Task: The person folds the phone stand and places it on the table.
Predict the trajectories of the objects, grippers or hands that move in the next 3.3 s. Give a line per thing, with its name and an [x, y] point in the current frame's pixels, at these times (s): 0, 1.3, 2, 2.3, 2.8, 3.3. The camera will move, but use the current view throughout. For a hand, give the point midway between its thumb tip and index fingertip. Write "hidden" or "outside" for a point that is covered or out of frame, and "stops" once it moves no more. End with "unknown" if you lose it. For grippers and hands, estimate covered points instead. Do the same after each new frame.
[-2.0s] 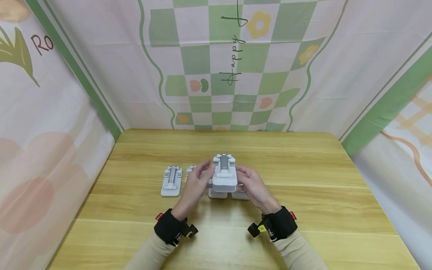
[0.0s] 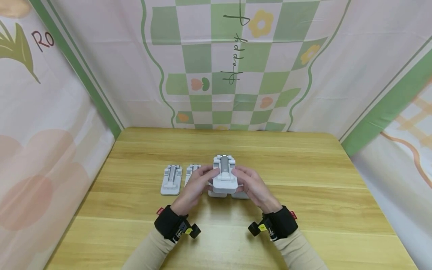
white folding phone stand: [225, 174] [226, 176] [254, 178] [265, 180] stops
left hand: [225, 168] [226, 171] [218, 173] [216, 174] stops
right hand: [238, 171] [239, 172] [269, 175] [279, 177] stops

